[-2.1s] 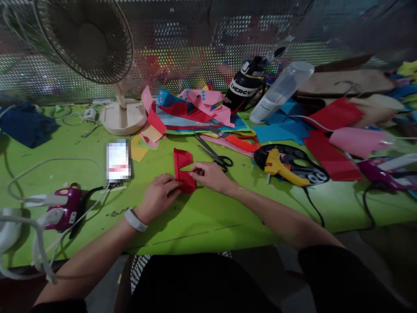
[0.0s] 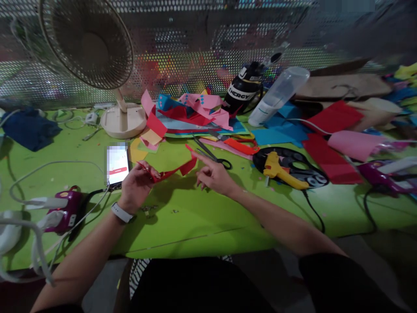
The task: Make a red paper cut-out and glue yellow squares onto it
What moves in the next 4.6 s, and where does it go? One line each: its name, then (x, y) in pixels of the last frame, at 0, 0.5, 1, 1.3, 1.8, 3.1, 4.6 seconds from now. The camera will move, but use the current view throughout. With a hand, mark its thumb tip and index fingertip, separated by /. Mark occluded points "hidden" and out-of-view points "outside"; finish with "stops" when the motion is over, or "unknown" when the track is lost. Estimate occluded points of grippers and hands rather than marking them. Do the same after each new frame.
red paper glasses cut-out: (176, 170) (181, 168) (179, 159) (179, 158) (175, 157) (178, 154) (178, 154)
folded yellow paper: (138, 151) (138, 151) (138, 151) (138, 151) (138, 151) (138, 151) (126, 133)
left hand: (147, 171)/(149, 171) (147, 167)/(148, 157) (151, 168)/(144, 155) (159, 173)/(150, 155) (159, 172)/(152, 156) (174, 195)/(184, 181) (170, 193)/(180, 179)
right hand: (197, 175)/(190, 156) (198, 165)/(198, 165) (194, 153)/(191, 149) (195, 153)/(192, 149) (190, 146)/(186, 142) (167, 147)/(163, 144) (131, 124)/(132, 126)

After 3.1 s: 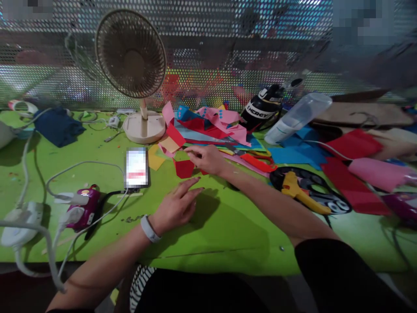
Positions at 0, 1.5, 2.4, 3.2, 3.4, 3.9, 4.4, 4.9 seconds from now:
folded yellow paper: (155, 157) (151, 137) (210, 198) (200, 195) stops
left hand: (193, 202)/(205, 190) (189, 200)/(202, 187) (197, 195)/(200, 196) (198, 212)/(202, 208) (199, 211)/(201, 209) (200, 204)/(197, 205) (198, 203)/(192, 204) (195, 202)/(201, 200)
right hand: (188, 154)/(183, 151) (158, 129)/(157, 131) (216, 226)/(209, 202) (217, 210)/(210, 204) (219, 210)/(211, 206) (219, 206)/(220, 206) (220, 202)/(225, 206) (222, 201)/(227, 205)

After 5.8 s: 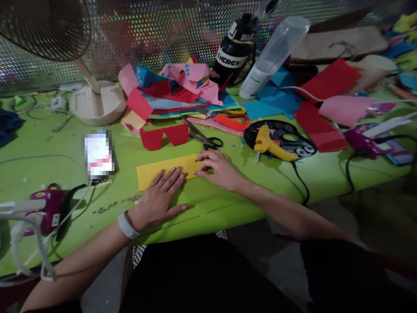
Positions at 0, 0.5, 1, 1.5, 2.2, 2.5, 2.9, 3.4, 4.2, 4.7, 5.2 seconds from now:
right hand: (195, 173)/(201, 174) (192, 175)/(197, 175) (199, 172)/(205, 174) (184, 207)/(180, 176) (188, 214)/(191, 178) (200, 205)/(204, 173) (184, 216)/(180, 176) (186, 220)/(183, 178) (187, 204)/(184, 178) (177, 182)/(181, 178) (177, 181)/(181, 178)

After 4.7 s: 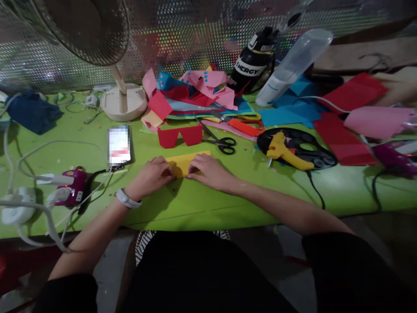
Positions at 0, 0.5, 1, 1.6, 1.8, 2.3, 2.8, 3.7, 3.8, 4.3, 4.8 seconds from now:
folded yellow paper: (181, 165) (179, 166) (180, 165) (179, 166) (180, 166) (178, 166) (180, 163) (173, 162) stops
orange utility knife: (242, 127) (242, 127) (242, 127) (242, 127) (242, 127) (242, 127) (242, 127) (242, 127) (242, 127) (232, 117) (248, 155)
left hand: (173, 176)/(170, 176) (168, 174)/(158, 175) (173, 179)/(162, 175) (164, 179)/(154, 177) (156, 180)/(148, 178) (154, 179)/(161, 170) (183, 202)/(180, 169) (222, 200)/(213, 165) (231, 202)/(221, 166) (216, 191)/(209, 158) (201, 194)/(199, 160)
right hand: (186, 177)/(190, 174) (187, 175)/(191, 174) (187, 175)/(191, 174) (187, 175)/(192, 174) (188, 175)/(191, 174) (181, 176)/(190, 173) (198, 170)/(205, 169) (209, 144)/(212, 147) (213, 140)/(216, 143) (233, 122)/(233, 114) (234, 156)/(231, 155)

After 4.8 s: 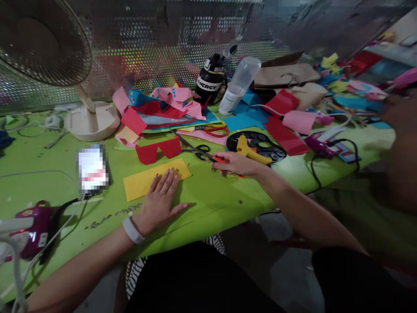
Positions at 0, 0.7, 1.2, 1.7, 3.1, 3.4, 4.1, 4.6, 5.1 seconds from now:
folded yellow paper: (155, 178) (156, 179) (155, 178) (156, 178) (160, 177) (160, 177) (160, 177) (163, 176) (167, 176)
orange utility knife: (223, 162) (217, 167) (213, 173) (216, 173) (209, 176) (205, 177) stops
right hand: (212, 164)/(209, 163) (211, 172)/(203, 165) (209, 177)/(201, 170) (209, 176)/(200, 172) (203, 179)/(195, 173) (198, 180)/(191, 174) (198, 184)/(191, 180) (201, 181)/(198, 178) (200, 181)/(195, 178)

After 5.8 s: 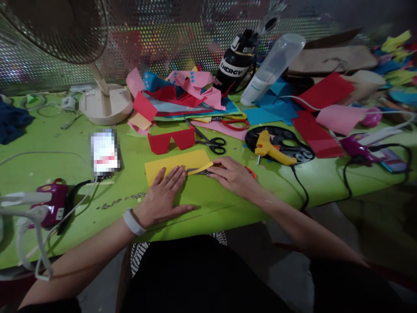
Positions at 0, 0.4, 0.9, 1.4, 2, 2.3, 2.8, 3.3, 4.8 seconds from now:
orange utility knife: (216, 173) (217, 173) (217, 175) (215, 174) (213, 175) (211, 175) (210, 177) (204, 177) (194, 181)
right hand: (211, 174)/(204, 170) (212, 175)/(207, 172) (210, 176)/(203, 171) (211, 176)/(205, 170) (208, 177)/(201, 172) (207, 178)/(201, 173) (206, 179)/(199, 174) (201, 179)/(193, 175) (191, 183)/(185, 178)

